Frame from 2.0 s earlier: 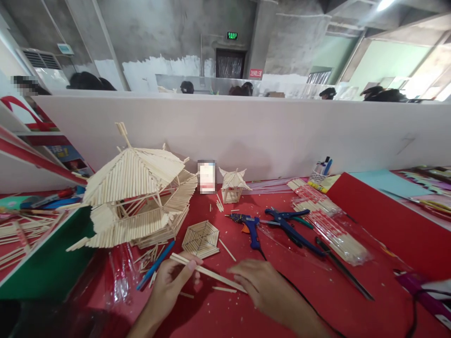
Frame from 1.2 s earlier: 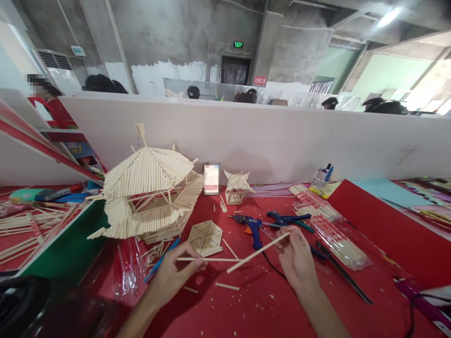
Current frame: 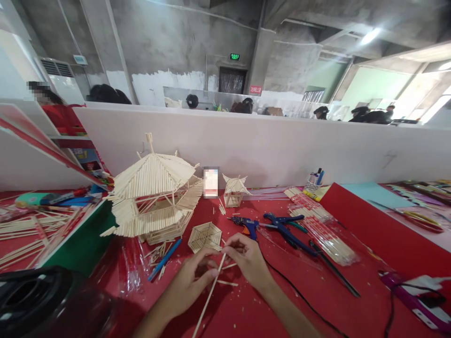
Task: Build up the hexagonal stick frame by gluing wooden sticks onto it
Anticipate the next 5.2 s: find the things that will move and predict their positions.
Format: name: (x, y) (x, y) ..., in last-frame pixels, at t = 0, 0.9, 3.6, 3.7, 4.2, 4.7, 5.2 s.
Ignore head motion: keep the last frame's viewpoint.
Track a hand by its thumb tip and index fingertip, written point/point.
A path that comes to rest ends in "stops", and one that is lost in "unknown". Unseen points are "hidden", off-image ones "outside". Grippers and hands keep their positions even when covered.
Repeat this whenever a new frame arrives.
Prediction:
long wooden stick: (210, 293) (196, 283) (196, 287) (196, 286) (196, 287) (194, 286) (191, 287)
dark blue cutting pliers: (286, 228) (286, 228) (230, 270) stops
left hand: (218, 269)/(220, 257) (209, 248)/(210, 246) (206, 247)/(202, 227) stops
right hand: (223, 247)/(226, 250) (262, 234)/(261, 229) (223, 266)/(219, 272) (222, 266)/(219, 272) (219, 268)/(214, 272) (219, 269)/(218, 274) (219, 269)/(219, 277)

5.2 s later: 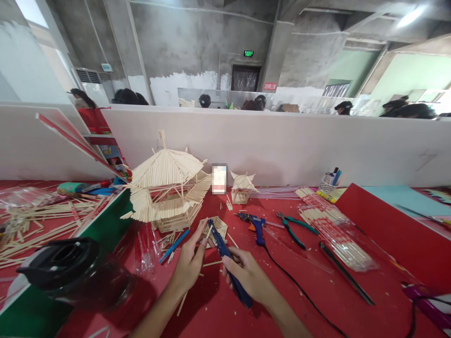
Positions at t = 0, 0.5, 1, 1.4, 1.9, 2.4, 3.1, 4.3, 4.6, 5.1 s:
long wooden stick: (195, 269) (193, 270) (196, 270) (198, 271) (190, 274) (213, 277) (209, 237) (228, 249) stops
dark blue cutting pliers: (228, 259) (227, 258) (225, 251) (225, 252) (255, 226) (292, 217) (297, 225) stops
left hand: (207, 237)/(208, 219) (206, 237)/(206, 219) (208, 237)/(207, 219) (209, 238)/(210, 221) (207, 235)/(208, 226) (206, 233)/(202, 236) (198, 228)/(195, 231) (194, 249)/(209, 236) (196, 251)/(209, 236) (199, 249)/(208, 237)
right hand: (221, 256)/(221, 264) (220, 255)/(221, 265) (229, 249)/(223, 266) (231, 250)/(224, 271) (258, 232)/(257, 241) (291, 219)/(299, 214) (215, 241)/(209, 242) (227, 248)/(222, 253) stops

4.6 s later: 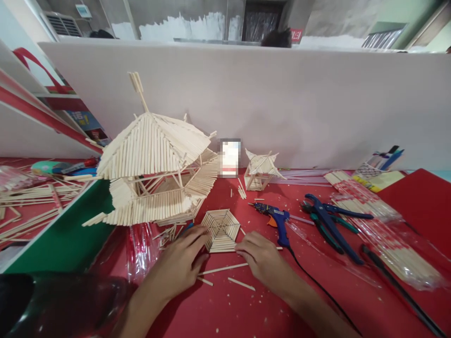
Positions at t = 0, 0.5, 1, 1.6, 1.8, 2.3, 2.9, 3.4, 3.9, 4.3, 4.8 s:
right hand: (240, 248)/(234, 256) (240, 247)/(235, 255) (240, 245)/(235, 254) (237, 244)/(234, 249) (239, 244)/(236, 246) (242, 243)/(236, 245) (241, 242)/(235, 244) (240, 243)/(234, 242) (239, 244)/(233, 246) stops

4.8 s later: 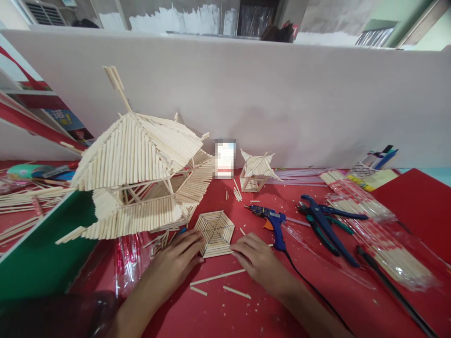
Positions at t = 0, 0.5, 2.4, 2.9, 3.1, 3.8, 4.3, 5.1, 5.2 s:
blue pen: (180, 232) (180, 232) (180, 232) (174, 247) (201, 240) (281, 219) (271, 245) (262, 280) (259, 275)
blue pen cap: hidden hidden hidden hidden hidden (297, 237) (240, 230) stops
right hand: (233, 252)/(228, 253) (233, 252)/(228, 252) (192, 246)/(189, 253) (138, 269)/(121, 273) (156, 252)/(131, 258) (247, 224)/(249, 214) (259, 240)/(245, 236) (242, 258)/(236, 255) (241, 257)/(238, 259)

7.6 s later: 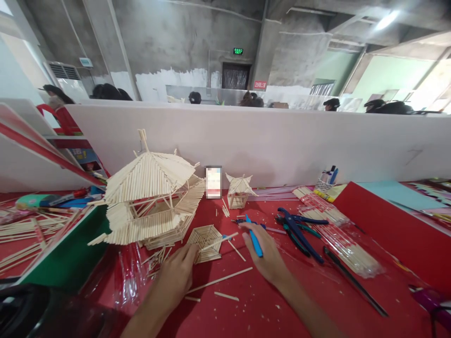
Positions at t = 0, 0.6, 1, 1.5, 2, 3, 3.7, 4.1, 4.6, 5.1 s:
long wooden stick: (214, 244) (205, 230) (217, 244) (218, 247) (224, 251) (223, 248) (221, 239) (216, 236) (229, 253) (217, 241)
blue pen: (254, 240) (238, 249) (242, 271) (247, 256) (243, 257) (241, 263) (253, 242) (287, 255) (286, 263) (286, 263)
blue pen cap: (227, 237) (229, 242) (219, 261) (217, 260) (221, 265) (223, 271) (245, 259) (302, 262) (303, 274) (303, 274)
left hand: (184, 262)/(199, 256) (197, 252)/(197, 257) (221, 265)/(226, 260) (213, 262)/(218, 253) (218, 268)/(225, 257) (221, 272)/(228, 269) (216, 259)/(219, 253) (207, 252)/(204, 266) (215, 266)/(218, 278) (208, 260)/(210, 269)
right hand: (245, 234)/(238, 228) (230, 248)/(226, 247) (220, 270)/(228, 268) (238, 254)/(230, 257) (229, 263)/(225, 261) (226, 273)/(223, 269) (246, 245)/(242, 235) (295, 261)/(284, 252) (278, 237)/(274, 241) (219, 283)/(221, 279)

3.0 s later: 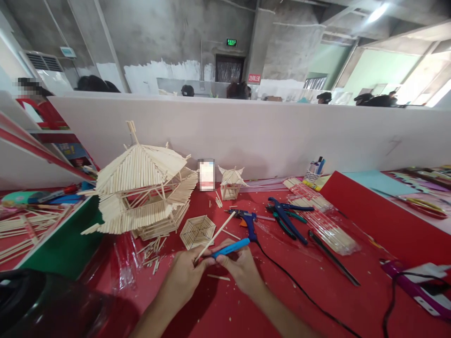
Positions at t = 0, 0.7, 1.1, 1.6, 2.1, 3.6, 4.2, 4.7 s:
long wooden stick: (215, 236) (212, 227) (208, 225) (220, 239) (208, 229) (216, 243) (212, 214) (206, 229)
blue pen: (231, 248) (242, 229) (275, 240) (274, 248) stops
blue pen cap: (214, 255) (235, 245) (288, 246) (289, 256) stops
left hand: (213, 257)/(219, 254) (207, 245)/(210, 241) (199, 240)/(197, 253) (206, 251)/(210, 262) (199, 246)/(202, 255) (192, 274)/(199, 260) (211, 223)/(209, 223) (211, 231)/(204, 230)
right hand: (216, 257)/(214, 253) (235, 231)/(232, 223) (282, 245)/(273, 238) (266, 224)/(263, 228) (210, 266)/(212, 262) (174, 286)/(166, 280) (250, 224)/(253, 210) (280, 218)/(287, 203)

